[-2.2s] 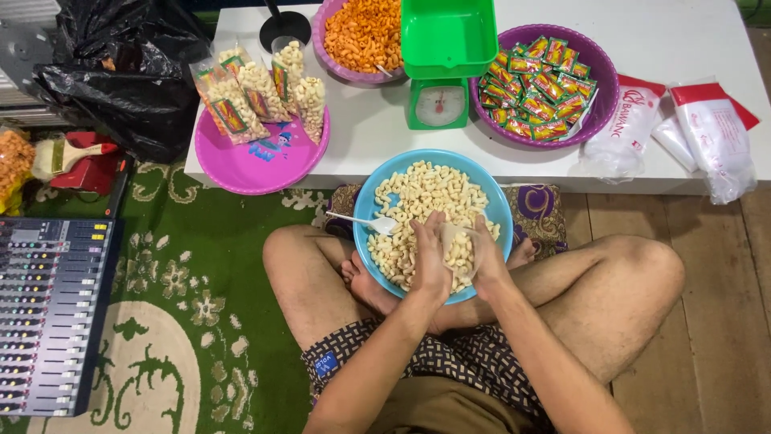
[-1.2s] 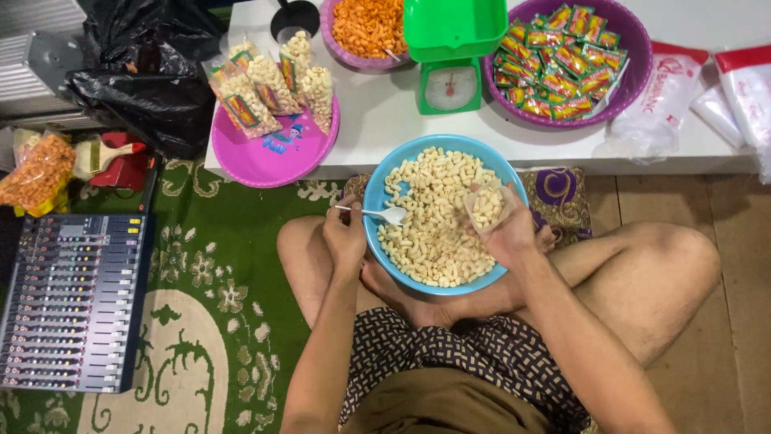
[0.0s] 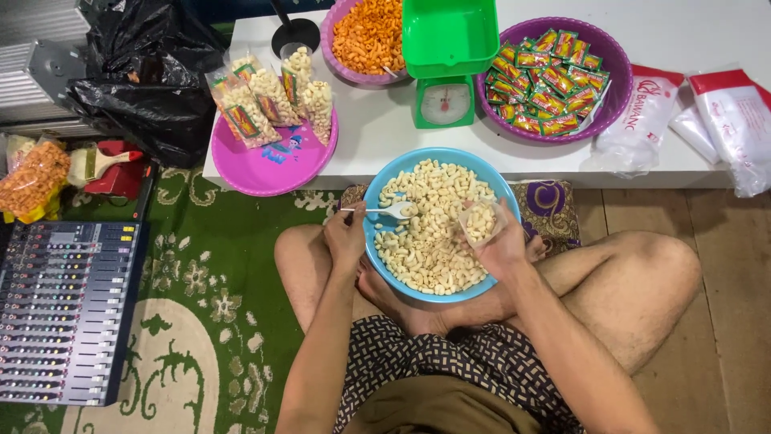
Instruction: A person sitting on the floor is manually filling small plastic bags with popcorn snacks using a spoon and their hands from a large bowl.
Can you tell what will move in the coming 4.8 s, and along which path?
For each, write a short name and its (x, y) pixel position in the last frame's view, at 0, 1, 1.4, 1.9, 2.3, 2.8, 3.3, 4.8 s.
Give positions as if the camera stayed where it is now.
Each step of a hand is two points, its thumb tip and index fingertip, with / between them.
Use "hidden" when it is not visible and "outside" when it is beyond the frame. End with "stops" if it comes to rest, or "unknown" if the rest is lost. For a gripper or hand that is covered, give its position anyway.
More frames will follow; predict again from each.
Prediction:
white plastic spoon: (381, 211) (455, 222) (467, 224) (396, 200) (371, 209) (372, 198) (370, 203) (466, 234)
left hand: (358, 208)/(361, 204) (451, 220)/(454, 212) (463, 224)/(466, 214) (377, 195)/(381, 189) (365, 200)/(365, 199) (363, 201)/(363, 196) (351, 206)/(351, 199) (458, 238)/(461, 232)

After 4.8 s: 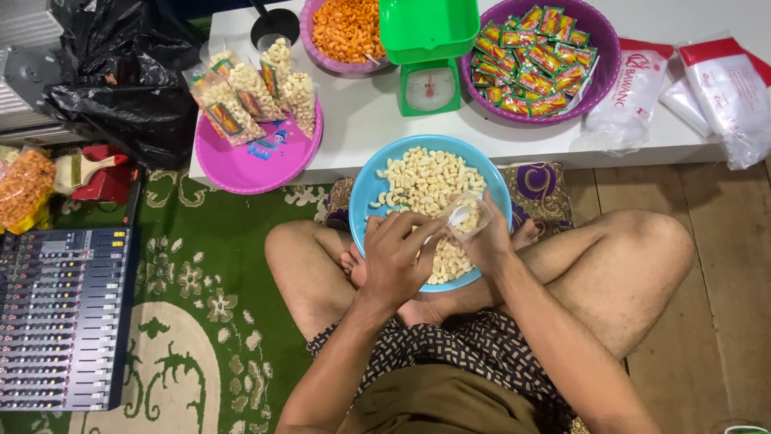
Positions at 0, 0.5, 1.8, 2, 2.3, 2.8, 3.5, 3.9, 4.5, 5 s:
white plastic spoon: (449, 223) (455, 219) (461, 221) (461, 228) (462, 224) (447, 215) (363, 192) (363, 195) (368, 200) (368, 201)
left hand: (446, 226)/(448, 221) (452, 225)/(454, 220) (455, 222)/(460, 218) (456, 224)/(459, 222) (455, 223)/(460, 221) (435, 215)/(442, 209) (362, 186)/(363, 182) (350, 193)/(353, 188) (351, 199)/(356, 195) (348, 202)/(353, 196)

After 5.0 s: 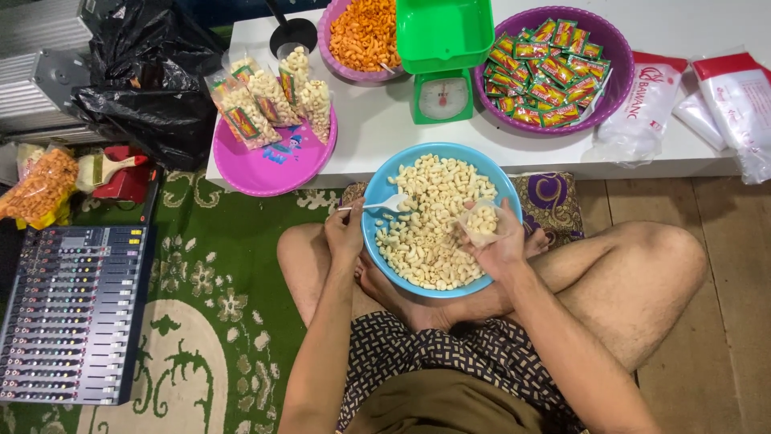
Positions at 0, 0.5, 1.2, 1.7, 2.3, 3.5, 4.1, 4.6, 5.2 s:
white plastic spoon: (378, 205) (379, 203) (457, 220) (467, 228) (367, 206) stops
left hand: (358, 206)/(363, 200) (356, 205)/(361, 198) (439, 225)/(446, 218) (462, 232)/(468, 225) (360, 201)/(365, 193) (360, 194)/(365, 200) (348, 201)/(355, 198) (343, 200)/(352, 198) (349, 197)/(357, 195)

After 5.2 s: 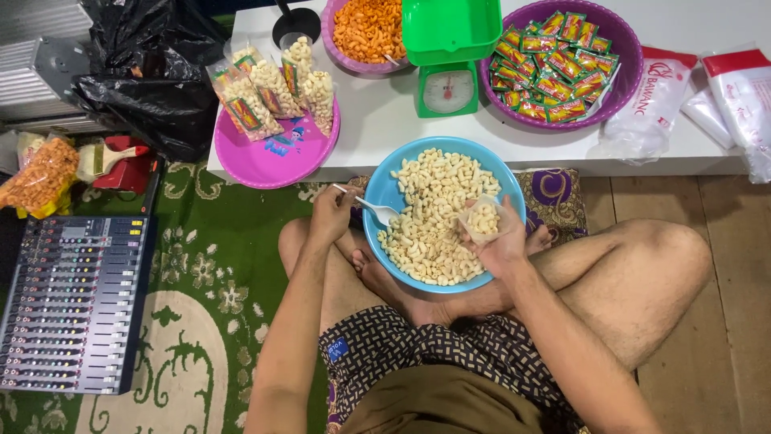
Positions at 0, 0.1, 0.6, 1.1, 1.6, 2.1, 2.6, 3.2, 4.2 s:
white plastic spoon: (369, 205) (369, 204) (367, 202) (386, 196) (469, 220) (436, 211) (377, 191) (379, 182) (385, 181)
left hand: (351, 191)/(360, 188) (351, 192)/(359, 190) (344, 193)/(353, 190) (355, 190)/(364, 184) (454, 223)/(464, 215) (419, 212)/(429, 204) (365, 191)/(368, 185) (361, 188)/(359, 180) (364, 187)/(361, 180)

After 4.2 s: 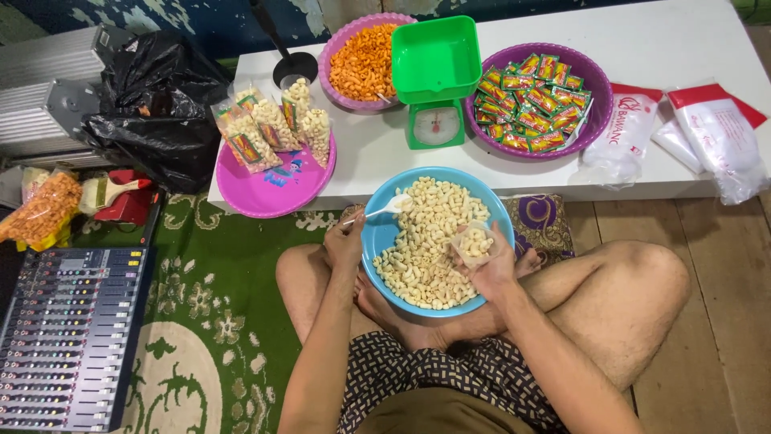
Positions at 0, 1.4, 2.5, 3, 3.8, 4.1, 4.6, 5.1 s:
white plastic spoon: (382, 211) (447, 245) (371, 217) (372, 216) (440, 236) (452, 237) (460, 240) (461, 241)
left hand: (362, 216)/(359, 209) (433, 251)/(438, 248) (352, 220)/(352, 214) (353, 218)/(352, 211) (416, 236)/(423, 229) (441, 244)/(445, 239) (451, 247)/(456, 242) (456, 249)/(460, 246)

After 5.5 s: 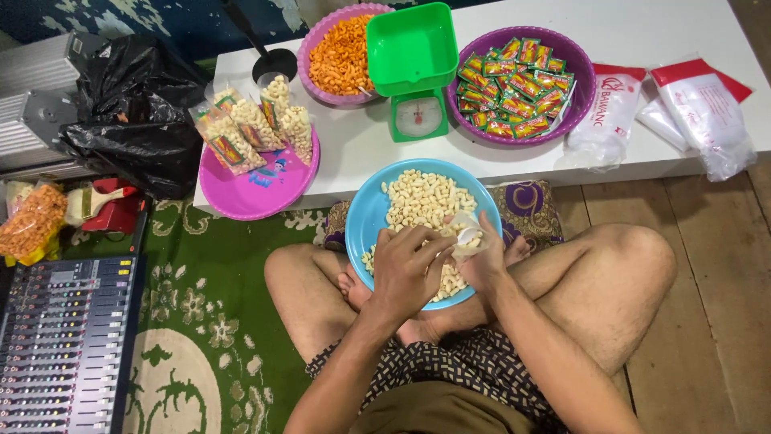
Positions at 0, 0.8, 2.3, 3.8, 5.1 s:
white plastic spoon: (460, 240) (441, 234) (356, 243) (377, 222) (357, 238)
left hand: (452, 243)/(457, 240) (429, 244)/(440, 239) (347, 232)/(350, 231) (349, 217)/(355, 211) (344, 233)/(348, 229)

